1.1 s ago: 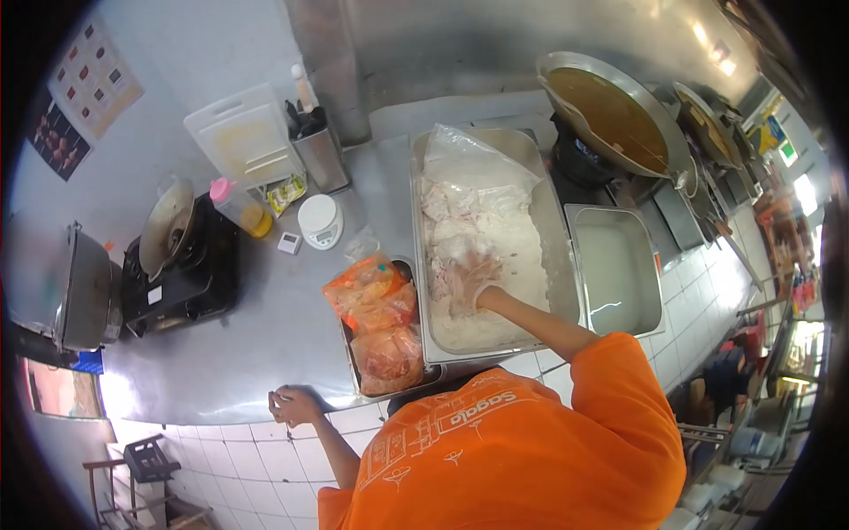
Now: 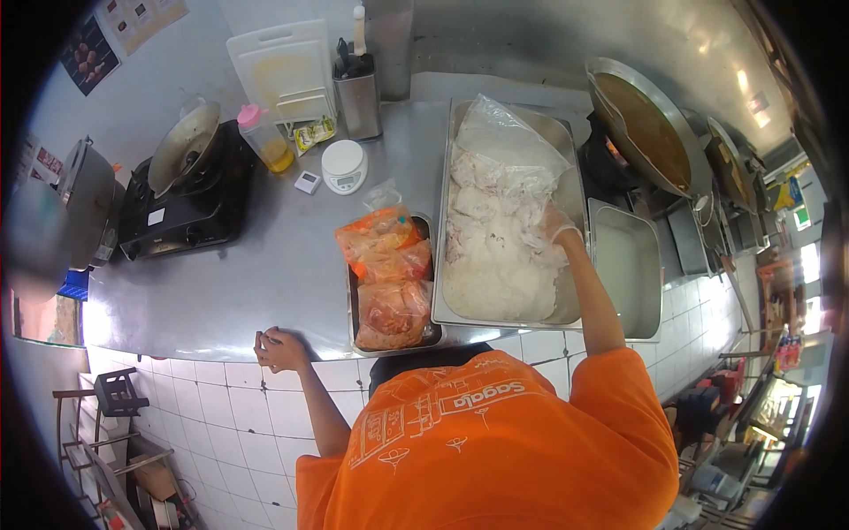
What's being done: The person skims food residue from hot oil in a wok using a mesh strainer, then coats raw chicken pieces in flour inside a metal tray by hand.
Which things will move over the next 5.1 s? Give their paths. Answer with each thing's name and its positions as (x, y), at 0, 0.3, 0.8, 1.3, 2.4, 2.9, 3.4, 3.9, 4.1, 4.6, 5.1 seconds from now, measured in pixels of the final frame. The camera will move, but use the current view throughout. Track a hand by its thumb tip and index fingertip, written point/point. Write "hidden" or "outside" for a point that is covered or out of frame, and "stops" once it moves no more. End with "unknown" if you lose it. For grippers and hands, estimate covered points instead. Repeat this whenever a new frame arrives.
large clear plastic bag: (508, 139) (508, 139) (508, 139) (508, 139) (508, 139) (499, 137) (498, 167) (497, 176) (491, 172) (499, 181) (479, 192)
flour-coated chicken pieces: (504, 228) (498, 221) (494, 211) (504, 209) (509, 216) (517, 227) (517, 227) (517, 227) (517, 227) (517, 227) (507, 232)
left hand: (269, 333)/(275, 332) (269, 332)/(275, 332) (268, 332)/(267, 333) (269, 331)/(266, 334) (264, 257)/(259, 256) (534, 139)/(537, 132) (496, 166)/(496, 165) (483, 173)/(484, 172) (480, 178)/(482, 175) (485, 181)/(486, 177) (374, 176)/(373, 175)
right hand: (536, 226)/(545, 201) (511, 200)/(518, 189) (487, 188)/(487, 169) (505, 199)/(496, 179) (539, 198)/(543, 198) (571, 189)/(569, 185) (543, 141)/(544, 143) (546, 129)/(548, 126) (520, 154)/(519, 150) (515, 171)/(514, 163) (499, 212)/(499, 195)

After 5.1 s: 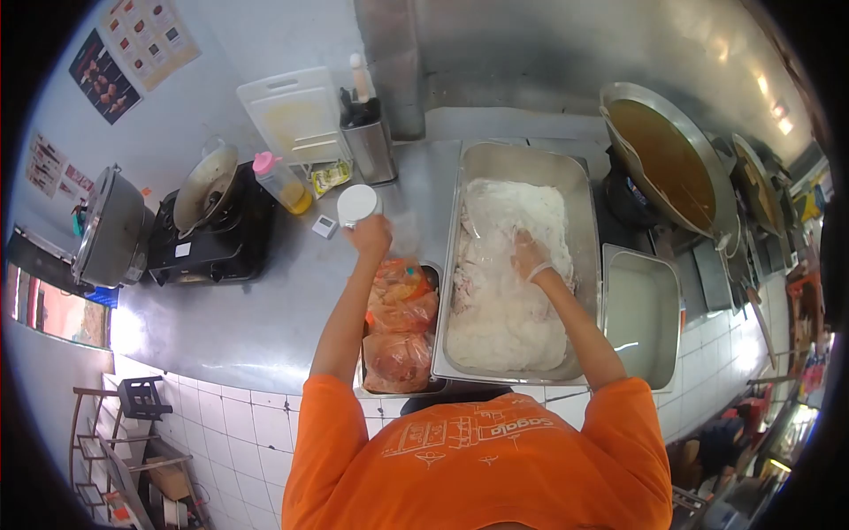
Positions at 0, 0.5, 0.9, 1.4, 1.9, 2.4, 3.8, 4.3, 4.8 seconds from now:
large clear plastic bag: (491, 238) (520, 266) (503, 259) (497, 245) (511, 217) (529, 236) (516, 237) (461, 199) (434, 279)
left hand: (385, 225)/(384, 223) (491, 248)/(500, 247) (473, 267)/(491, 251) (493, 234)/(477, 217) (503, 252)/(489, 234) (528, 236)/(514, 224) (515, 265)/(505, 227) (454, 228)/(450, 205) (419, 281)/(433, 272)
right hand: (510, 259)/(511, 241) (544, 246)/(542, 223) (526, 263)/(519, 248) (514, 240)/(513, 233) (526, 222)/(529, 210) (531, 240)/(534, 231) (513, 246)/(517, 213) (532, 253)/(533, 223) (529, 280)/(533, 262)

